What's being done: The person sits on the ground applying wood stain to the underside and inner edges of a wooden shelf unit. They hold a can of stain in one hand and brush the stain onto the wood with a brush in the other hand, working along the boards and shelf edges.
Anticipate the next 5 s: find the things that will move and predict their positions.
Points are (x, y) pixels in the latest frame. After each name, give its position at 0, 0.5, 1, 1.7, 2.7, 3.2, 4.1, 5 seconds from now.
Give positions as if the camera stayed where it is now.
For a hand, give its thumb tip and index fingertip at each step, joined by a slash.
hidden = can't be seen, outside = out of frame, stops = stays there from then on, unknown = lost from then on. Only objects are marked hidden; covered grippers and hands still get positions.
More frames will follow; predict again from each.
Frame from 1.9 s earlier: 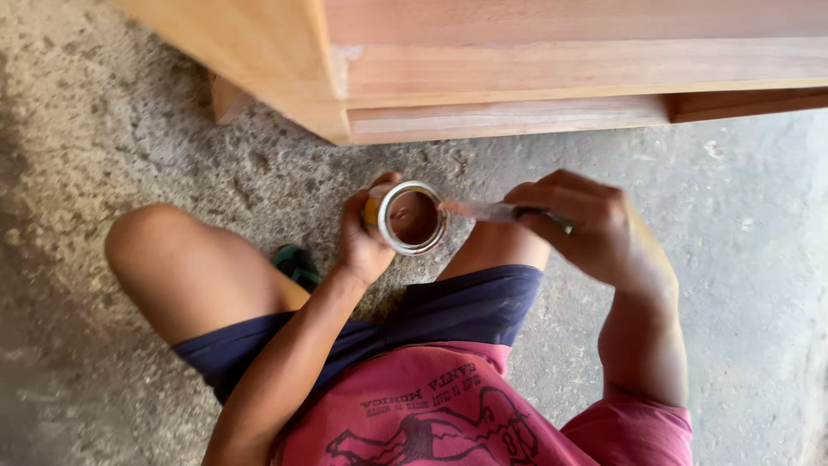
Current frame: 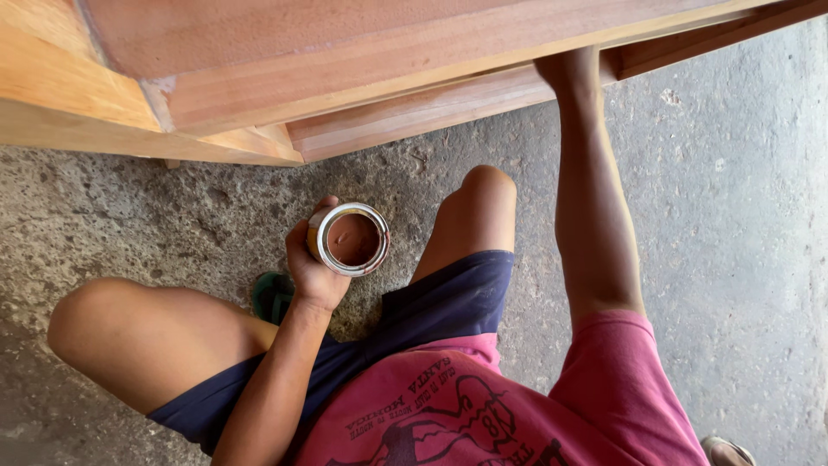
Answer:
small open can of brown wood stain: (348, 238) (343, 240) (348, 240) (368, 222) (396, 200) (388, 199) (387, 221) (345, 247)
narrow dark-handled stain applicator: hidden hidden hidden hidden (445, 205) (452, 210) (526, 153) hidden
left hand: (301, 220)/(332, 201) (298, 220)/(329, 202) (303, 218)/(336, 201) (329, 193)/(381, 187) (356, 168)/(385, 165) (347, 169)/(381, 164) (374, 186)/(411, 216) (329, 222)/(369, 219)

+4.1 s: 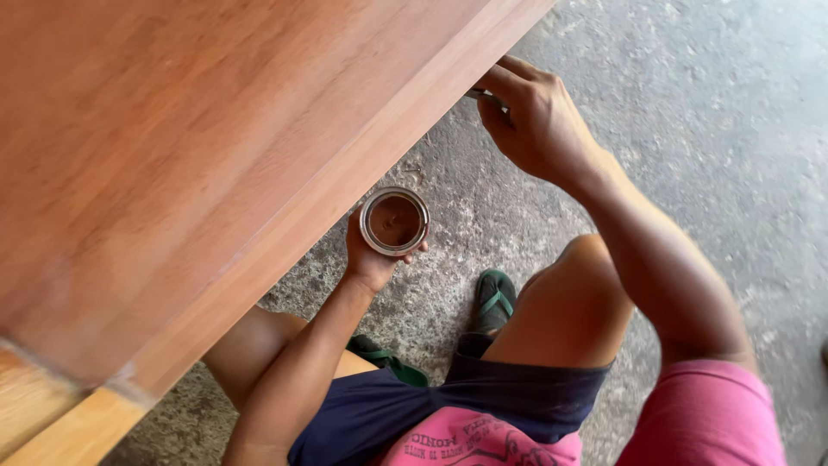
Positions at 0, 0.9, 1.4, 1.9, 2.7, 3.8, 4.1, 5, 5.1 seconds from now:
small open can of brown wood stain: (393, 221) (362, 267) (375, 218) (375, 198) (367, 192) (361, 188) stops
narrow dark-handled stain applicator: (484, 96) hidden hidden hidden hidden hidden (482, 29) (489, 55) (476, 66)
left hand: (365, 196)/(413, 205) (337, 253)/(372, 232) (348, 212)/(392, 193) (341, 188)/(392, 178) (336, 183)/(383, 170) (329, 180)/(379, 165) (327, 179)/(375, 163) stops
right hand: (487, 92)/(462, 78) outside outside outside outside outside (490, 22)/(480, 10) (500, 66)/(495, 45) (493, 66)/(486, 45)

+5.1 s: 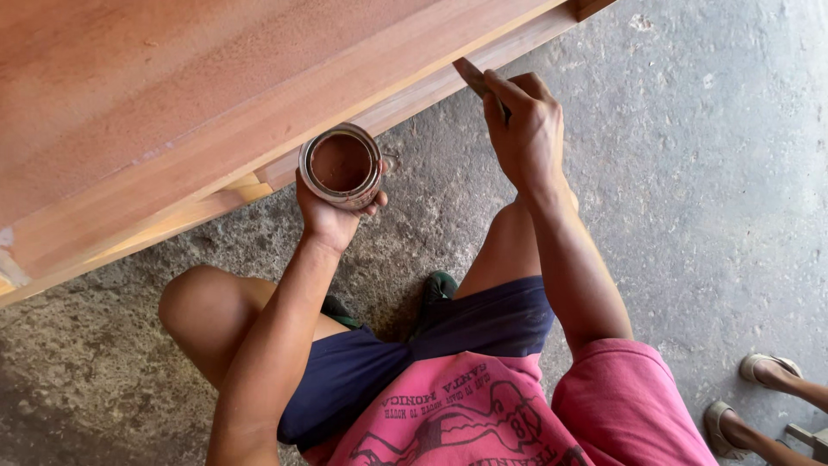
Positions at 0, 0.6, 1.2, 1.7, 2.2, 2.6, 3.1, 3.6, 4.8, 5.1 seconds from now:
small open can of brown wood stain: (342, 166) (335, 174) (338, 176) (342, 177) (342, 175) (340, 175) (340, 174) (346, 171) (356, 175) (358, 174)
narrow dark-handled stain applicator: (480, 84) hidden hidden hidden hidden hidden hidden hidden (515, 87) (504, 88)
right hand: (496, 89)/(494, 68) outside outside outside outside outside outside outside (513, 82)/(514, 59) (480, 85)/(486, 83)

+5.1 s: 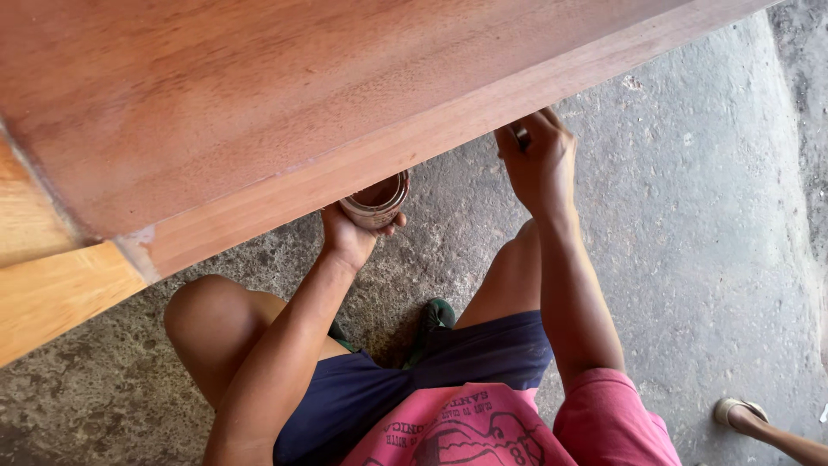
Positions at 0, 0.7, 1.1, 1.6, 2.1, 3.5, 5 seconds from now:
small open can of brown wood stain: (375, 201) (380, 209) (383, 208) (381, 202) (364, 193) (362, 199) (354, 189)
left hand: (332, 172)/(388, 178) (344, 178)/(386, 184) (348, 175)/(388, 182) (337, 168)/(392, 177) (321, 165)/(386, 169) (310, 165)/(378, 169) (311, 161)/(373, 160)
right hand: (498, 128)/(503, 128) (477, 118)/(481, 112) (481, 110)/(487, 108) (482, 102)/(486, 106) (455, 104)/(459, 106) (450, 115)/(451, 125) (463, 87)/(464, 81)

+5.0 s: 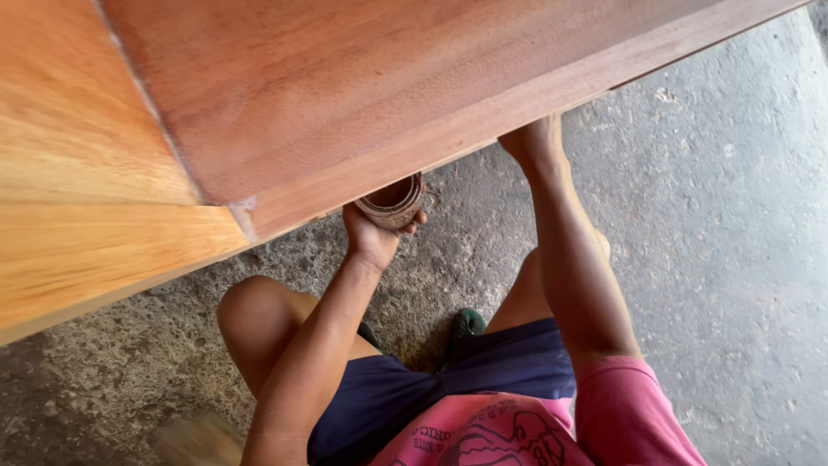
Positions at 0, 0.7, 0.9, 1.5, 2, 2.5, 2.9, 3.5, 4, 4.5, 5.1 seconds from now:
narrow dark-handled stain applicator: hidden hidden (494, 166) (511, 158) (514, 153) (531, 142) (527, 133) (524, 137) (556, 114) (522, 147) (464, 204)
right hand: (493, 105)/(494, 99) (482, 139)/(481, 130) (478, 176)/(475, 160) (515, 165)/(519, 145) (515, 155)/(512, 132) (531, 133)/(522, 119) (524, 131)/(514, 110) (523, 126)/(516, 127) (546, 122)/(536, 108) (523, 124)/(517, 135) (488, 210)/(482, 195)

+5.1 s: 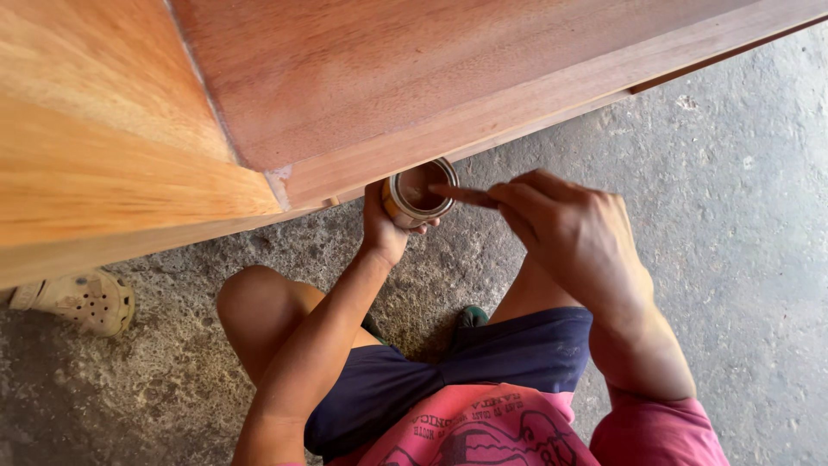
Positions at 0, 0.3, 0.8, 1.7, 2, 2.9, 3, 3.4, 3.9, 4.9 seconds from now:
small open can of brown wood stain: (419, 193) (437, 196) (416, 193) (400, 195) (400, 194) (405, 192) (405, 192) (405, 191) (402, 193) (379, 197)
narrow dark-handled stain applicator: (481, 198) (473, 197) (499, 169) hidden hidden hidden hidden hidden hidden hidden
left hand: (377, 170)/(425, 184) (394, 176)/(423, 179) (373, 168)/(423, 180) (364, 178)/(410, 181) (365, 179)/(410, 180) (370, 179)/(416, 180) (371, 179)/(415, 180) (370, 177)/(417, 179) (368, 179)/(415, 180) (347, 182)/(402, 175)
right hand: (506, 205)/(500, 191) (487, 200)/(489, 194) (508, 174)/(505, 155) (430, 128)/(434, 129) (422, 130)/(431, 131) (417, 113)/(423, 113) (417, 110)/(421, 108) (457, 123)/(458, 124) (460, 107)/(460, 109) (500, 94)/(501, 99)

